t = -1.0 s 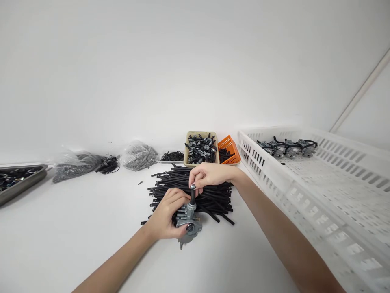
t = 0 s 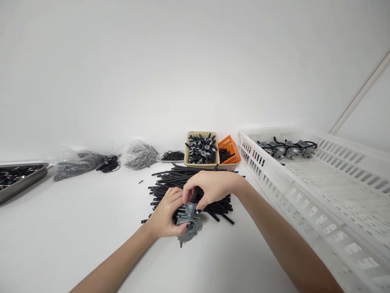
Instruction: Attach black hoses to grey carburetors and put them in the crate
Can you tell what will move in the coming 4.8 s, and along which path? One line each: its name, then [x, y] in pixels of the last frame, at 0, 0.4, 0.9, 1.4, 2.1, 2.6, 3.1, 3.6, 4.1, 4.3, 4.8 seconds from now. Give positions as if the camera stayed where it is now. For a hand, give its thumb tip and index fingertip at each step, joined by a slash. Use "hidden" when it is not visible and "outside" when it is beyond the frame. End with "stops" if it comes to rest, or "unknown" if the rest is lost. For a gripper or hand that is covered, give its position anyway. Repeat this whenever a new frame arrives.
right hand: [198, 210]/[186, 207] [198, 207]/[189, 210] [193, 213]/[191, 209] [191, 209]/[192, 204] [192, 212]/[193, 205] [189, 208]/[193, 205] [194, 206]/[206, 200] [194, 211]/[194, 206] [194, 211]/[197, 207] [197, 207]/[190, 208] [194, 214]/[194, 208]

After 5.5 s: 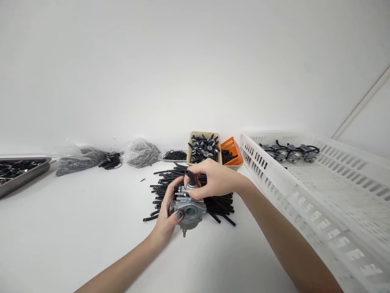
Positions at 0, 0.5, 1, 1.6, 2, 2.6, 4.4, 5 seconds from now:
grey metal carburetor: [189, 210] [178, 214] [177, 215] [177, 216] [177, 215] [178, 215] [175, 204] [175, 201]
metal cap with curved black rubber boot: [191, 177] [184, 173] [185, 175] [186, 176] [186, 175] [186, 175] [176, 169] [170, 163]
left hand: [180, 210]/[182, 179] [166, 192]/[194, 200] [167, 193]/[195, 201] [167, 192]/[195, 201] [167, 192]/[194, 200] [167, 193]/[195, 200] [167, 191]/[181, 186] unknown
right hand: [192, 194]/[190, 191] [185, 182]/[178, 183] [187, 189]/[177, 183] [188, 189]/[177, 184] [187, 190]/[178, 184] [186, 193]/[179, 185] [177, 176]/[171, 176] [181, 171]/[180, 171]

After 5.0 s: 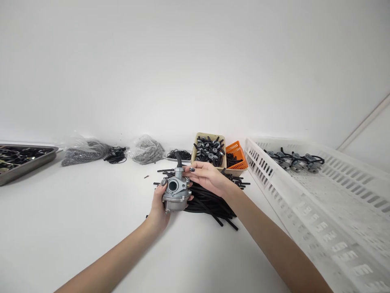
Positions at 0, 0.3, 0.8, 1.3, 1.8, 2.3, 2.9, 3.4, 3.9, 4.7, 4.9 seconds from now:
grey metal carburetor: [181, 200] [181, 199] [180, 201] [182, 201] [181, 201] [181, 203] [179, 203] [184, 201] [165, 172] [147, 169] [148, 169]
metal cap with curved black rubber boot: [179, 161] [186, 166] [185, 168] [188, 169] [187, 169] [189, 170] [185, 168] [190, 170] [156, 148] [134, 146] [136, 146]
right hand: [189, 170]/[188, 170] [181, 176]/[176, 168] [185, 176]/[181, 174] [187, 179]/[182, 174] [188, 177]/[179, 174] [188, 180]/[181, 179] [185, 172]/[174, 171] [187, 170]/[182, 165] [199, 157]/[195, 153] [190, 194]/[179, 184] [194, 192]/[182, 182]

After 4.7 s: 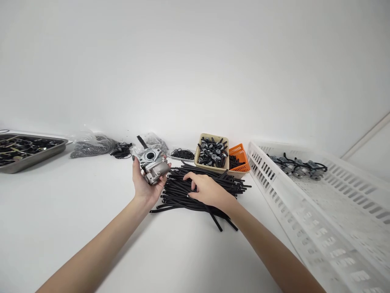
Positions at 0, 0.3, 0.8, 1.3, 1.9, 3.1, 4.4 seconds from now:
grey metal carburetor: [154, 165] [155, 165] [159, 166] [163, 167] [170, 172] [169, 173] hidden
metal cap with curved black rubber boot: [143, 143] [145, 143] [149, 143] [155, 144] [162, 148] [160, 149] hidden
black rubber hose: [204, 203] [207, 203] [222, 171] [227, 147] [221, 165] [218, 165] hidden
left hand: [138, 157]/[158, 154] [141, 156]/[159, 155] [147, 157]/[162, 157] [155, 159]/[161, 159] [161, 163]/[165, 163] [159, 164]/[167, 166] unknown
right hand: [193, 193]/[183, 182] [197, 191]/[186, 180] [210, 161]/[204, 155] [202, 158]/[198, 157] [184, 174]/[185, 174] [182, 176]/[190, 177] unknown

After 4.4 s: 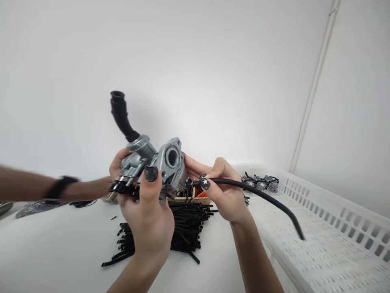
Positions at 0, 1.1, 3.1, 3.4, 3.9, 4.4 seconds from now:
grey metal carburetor: [155, 169] [151, 175] [159, 190] [159, 179] [155, 179] [153, 178]
metal cap with curved black rubber boot: [124, 120] [147, 148] [167, 158] [159, 152] [155, 153] [151, 153]
black rubber hose: [253, 190] [179, 155] [162, 173] [153, 174] stops
left hand: [150, 160]/[133, 151] [145, 162]/[151, 162] [150, 171]/[169, 178] [151, 169]/[161, 166] unknown
right hand: [202, 180]/[211, 183] [163, 175]/[182, 159] [153, 202]/[172, 153] [165, 177]/[176, 155] [170, 184]/[165, 184] [168, 181]/[165, 181]

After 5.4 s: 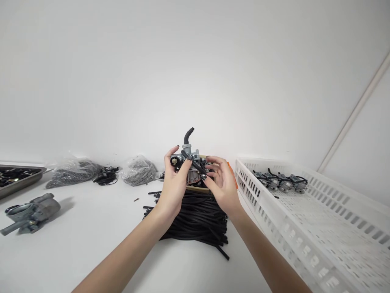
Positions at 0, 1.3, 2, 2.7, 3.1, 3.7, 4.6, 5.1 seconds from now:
grey metal carburetor: [190, 167] [204, 193] [196, 167] [287, 175] [282, 184] [277, 189] [279, 189] [273, 189]
metal cap with curved black rubber boot: [188, 137] [218, 158] [200, 138] [273, 161] [274, 171] hidden hidden hidden
black rubber hose: [195, 164] [197, 197] [196, 163] hidden hidden hidden hidden hidden
left hand: [193, 158]/[180, 147] [197, 160]/[214, 169] [182, 153]/[183, 144] [185, 148]/[188, 143] [199, 156]/[196, 151] [209, 165]/[201, 160] [216, 173]/[209, 165] [219, 178]/[215, 170]
right hand: [205, 174]/[206, 159] [217, 167]/[212, 160] [198, 183]/[208, 152] [288, 177]/[281, 163] [292, 195]/[276, 178] [284, 197]/[271, 182] [279, 188]/[275, 178] [261, 191]/[263, 191]

